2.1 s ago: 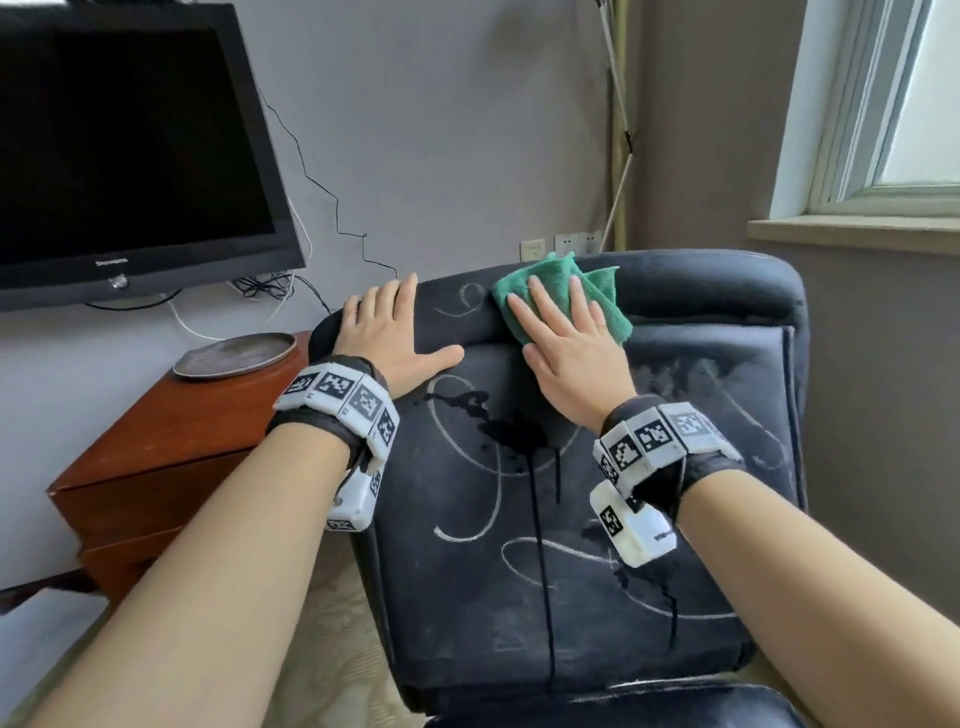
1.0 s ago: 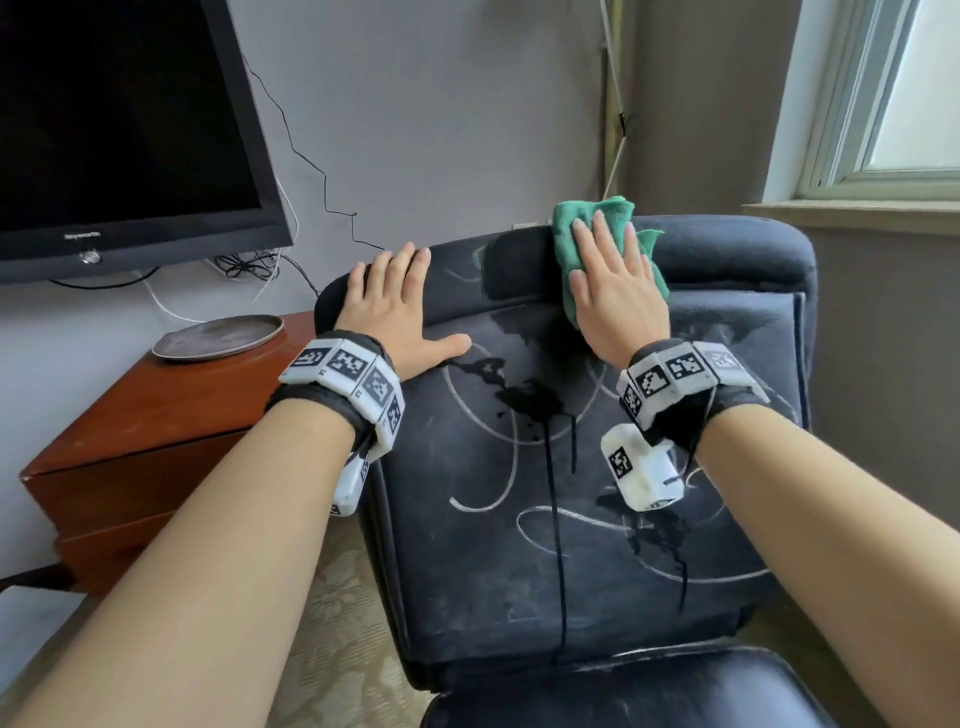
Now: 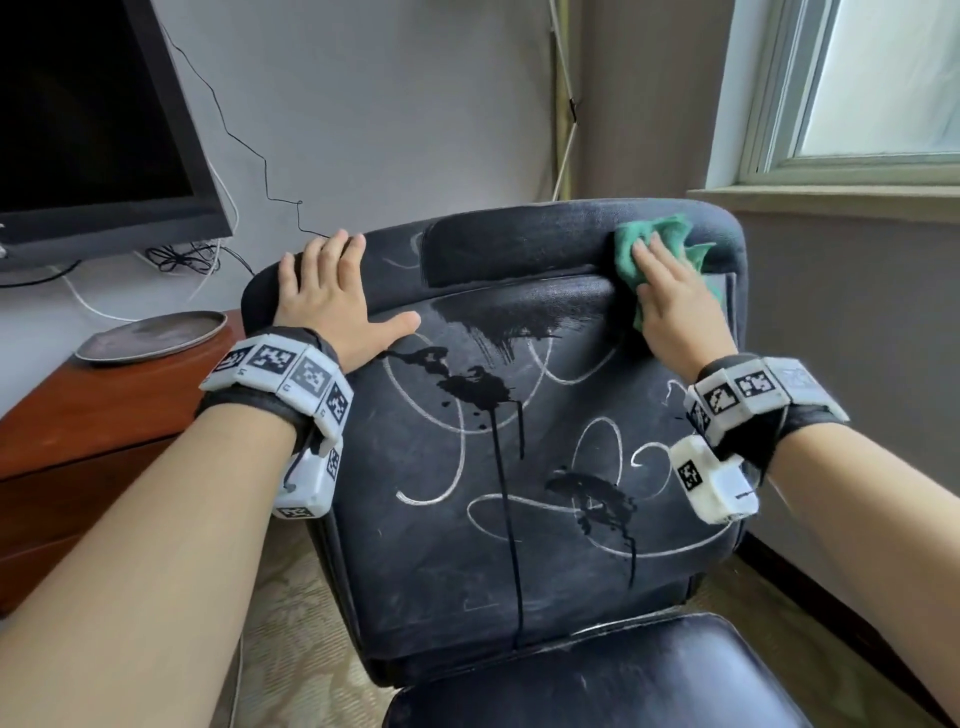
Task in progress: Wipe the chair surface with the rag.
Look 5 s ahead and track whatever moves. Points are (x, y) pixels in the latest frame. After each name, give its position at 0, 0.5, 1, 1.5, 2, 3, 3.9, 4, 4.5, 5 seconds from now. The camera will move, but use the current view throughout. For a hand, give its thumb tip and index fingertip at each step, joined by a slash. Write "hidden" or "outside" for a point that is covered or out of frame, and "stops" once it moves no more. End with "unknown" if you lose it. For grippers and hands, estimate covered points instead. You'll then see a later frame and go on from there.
green cleaning rag: (662, 260) (504, 287) (695, 278) (527, 202) (427, 254) (431, 211) (345, 231) (344, 239) (369, 299) (326, 295)
left hand: (413, 307)/(350, 229) (402, 305)/(350, 229) (413, 313)/(356, 229) (396, 311)/(356, 223) (359, 334)/(287, 248) (356, 359)/(291, 274) (363, 420)/(299, 331) (360, 419)/(296, 332) (373, 454)/(314, 380) (369, 459)/(311, 375)
right hand: (642, 287)/(636, 244) (487, 316)/(467, 280) (688, 309)/(671, 268) (509, 229)/(501, 178) (412, 307)/(375, 263) (415, 244)/(408, 194) (324, 257)/(300, 219) (323, 267)/(295, 232) (378, 343)/(327, 314) (345, 344)/(284, 334)

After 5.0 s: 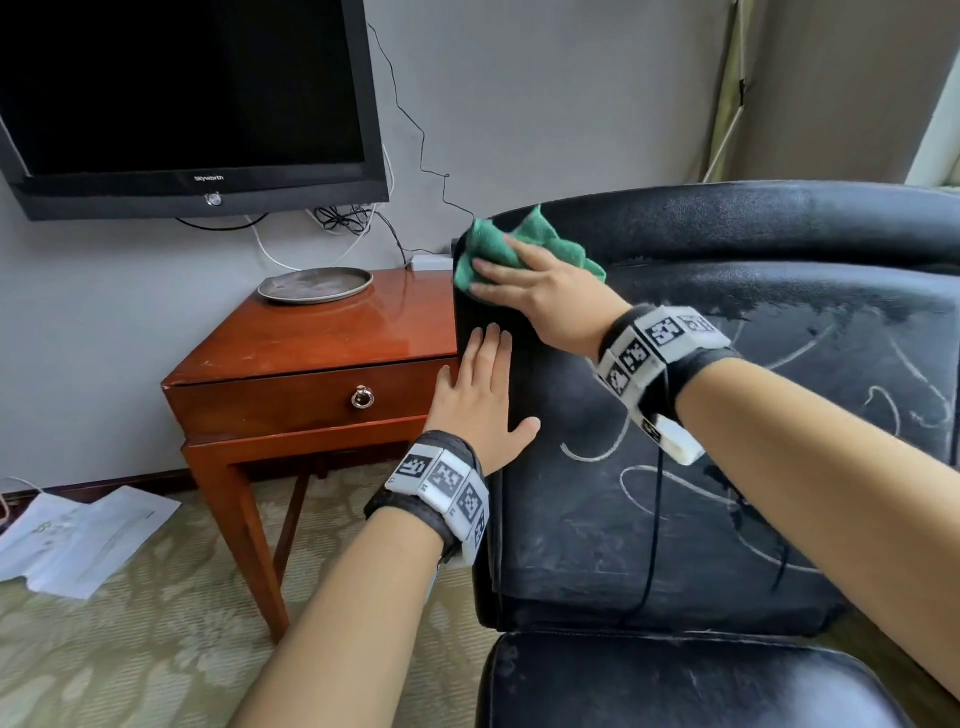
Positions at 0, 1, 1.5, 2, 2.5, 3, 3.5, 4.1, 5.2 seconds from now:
green cleaning rag: (521, 254) (555, 273) (733, 259) (564, 252) (639, 188) (594, 300) (686, 299) (642, 427) (789, 361)
left hand: (535, 412)/(494, 326) (536, 429)/(497, 333) (537, 432)/(501, 337) (543, 431)/(497, 337) (543, 432)/(499, 336) (544, 439)/(495, 338) (547, 443)/(499, 336) stops
right hand: (528, 302)/(477, 286) (567, 309)/(515, 287) (727, 287)/(691, 255) (553, 290)/(512, 248) (625, 212)/(602, 178) (589, 340)/(546, 306) (672, 348)/(659, 288) (614, 480)/(600, 424) (744, 396)/(767, 332)

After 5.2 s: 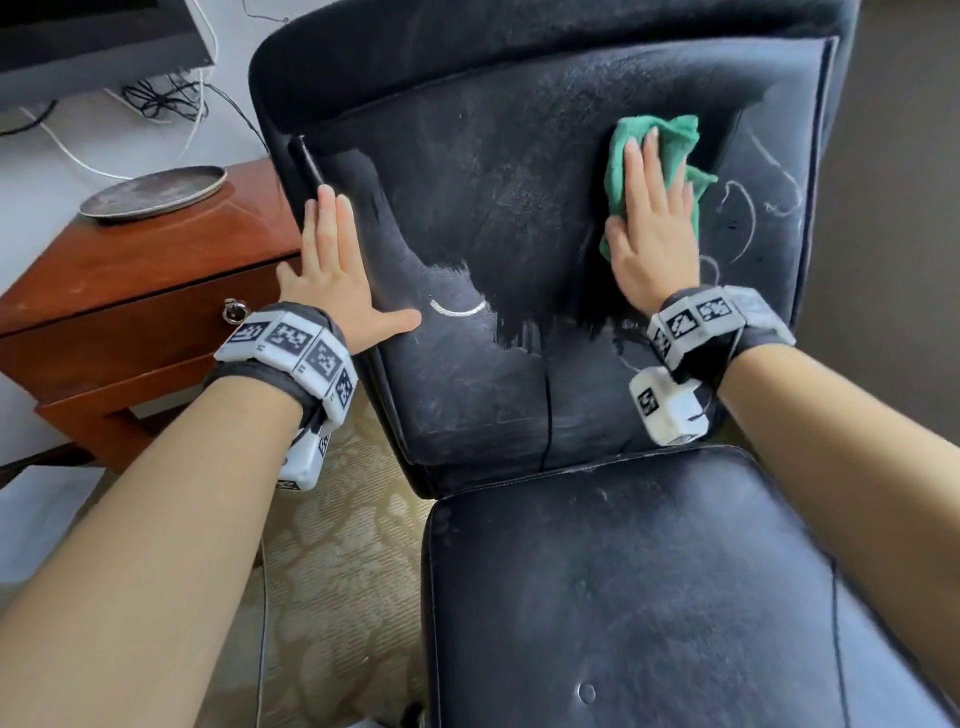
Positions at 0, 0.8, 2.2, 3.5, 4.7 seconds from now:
green cleaning rag: (654, 173) (514, 117) (438, 260) (327, 171) (460, 233)
left hand: (423, 315)/(334, 196) (422, 314)/(333, 195) (422, 323)/(302, 254) stops
right hand: (615, 222)/(632, 142) (502, 184)/(472, 103) (452, 313)/(396, 288) (322, 234)/(308, 239) (457, 287)/(404, 252)

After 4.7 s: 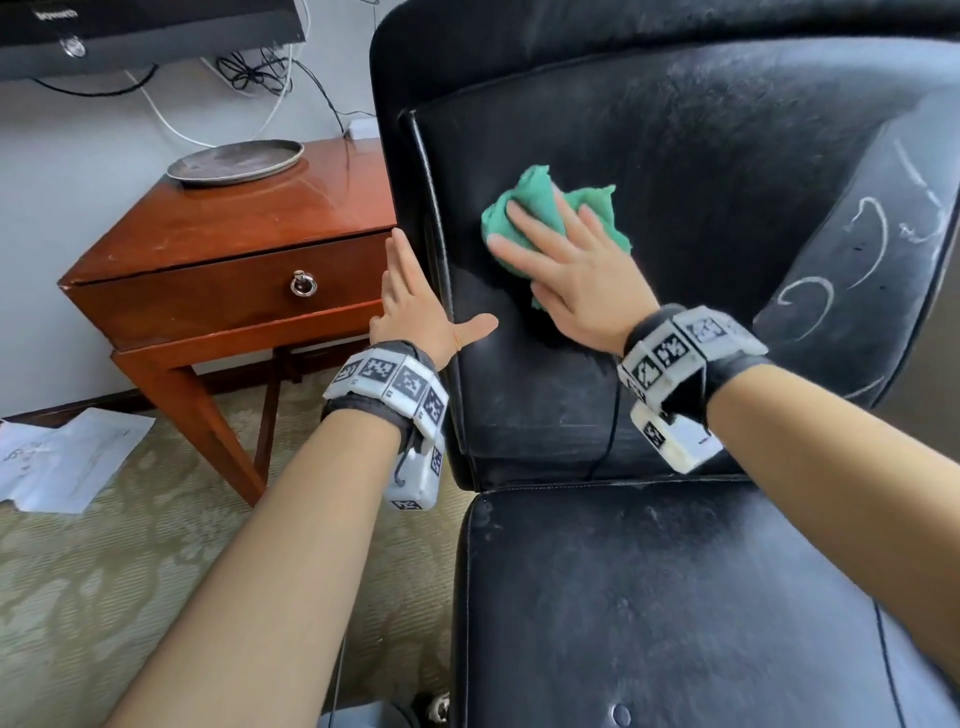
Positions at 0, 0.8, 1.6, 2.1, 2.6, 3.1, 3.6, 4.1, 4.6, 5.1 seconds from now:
green cleaning rag: (552, 225) (771, 93) (578, 147) (562, 196) (530, 208) (663, 54) (573, 330) (478, 114) (573, 272) (702, 62)
right hand: (540, 282)/(491, 239) (711, 152)/(724, 61) (567, 219)/(519, 155) (575, 253)/(522, 202) (541, 265)/(478, 243) (631, 142)/(627, 44) (607, 375)/(538, 347) (486, 179)/(427, 156) (587, 315)/(551, 269) (655, 103)/(695, 22)

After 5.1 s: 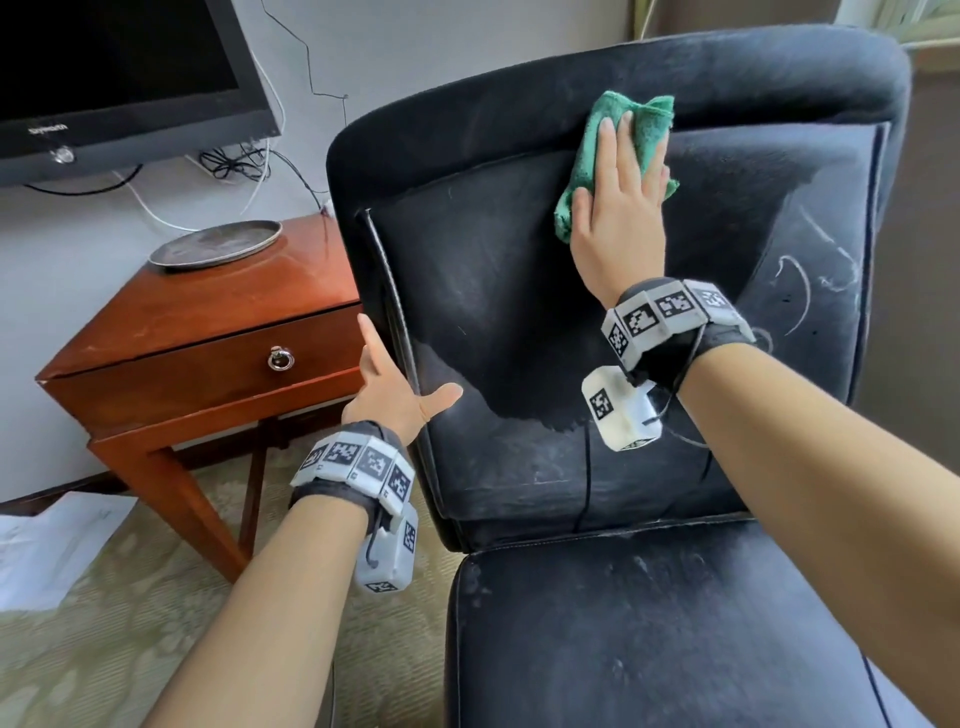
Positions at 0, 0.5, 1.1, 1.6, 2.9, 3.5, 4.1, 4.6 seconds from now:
green cleaning rag: (618, 155) (492, 352) (789, 180) (778, 183) (842, 222) (814, 198) (855, 153) (805, 335)
left hand: (451, 384)/(359, 316) (454, 386)/(358, 314) (460, 288)/(344, 225) (490, 240)/(419, 144) (502, 242)/(419, 149) (503, 245)/(422, 149) stops
right hand: (582, 190)/(608, 123) (498, 397)/(463, 352) (736, 216)/(779, 140) (719, 219)/(755, 147) (811, 231)/(850, 185) (772, 205)/(816, 152) (829, 146)/(891, 109) (783, 315)/(852, 310)

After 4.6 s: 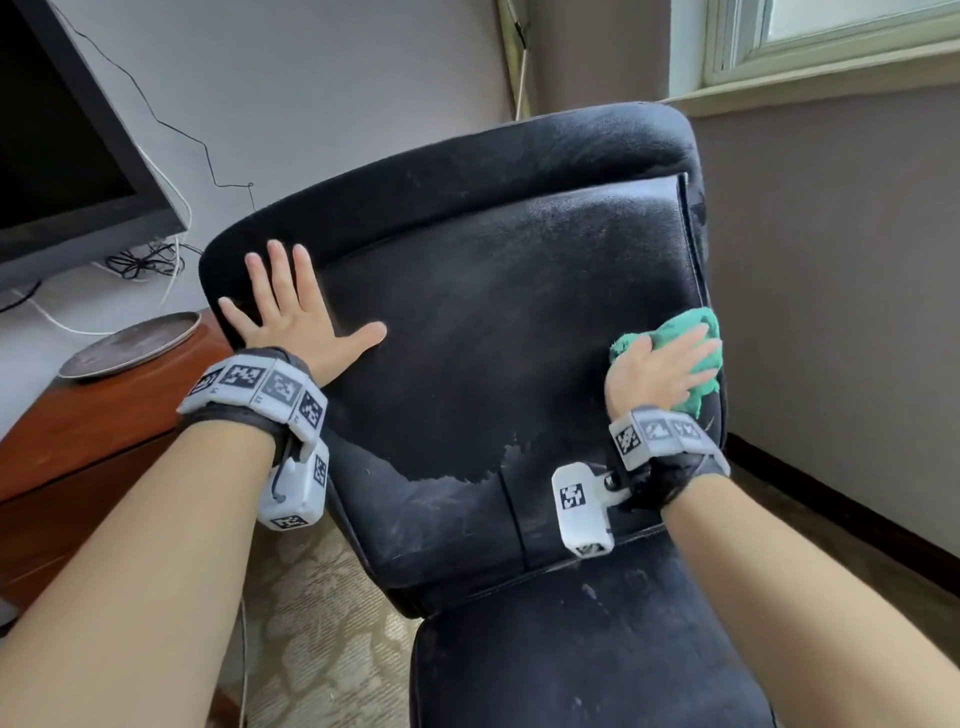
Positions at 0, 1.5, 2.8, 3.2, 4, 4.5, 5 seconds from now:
green cleaning rag: (672, 354) (682, 296) (663, 429) (597, 333) (671, 335) (698, 431) (675, 365)
right hand: (649, 341)/(705, 327) (642, 309)/(678, 264) (634, 417)/(687, 409) (559, 338)/(599, 298) (638, 331)/(687, 299) (679, 437)/(730, 416) (654, 365)/(690, 329)

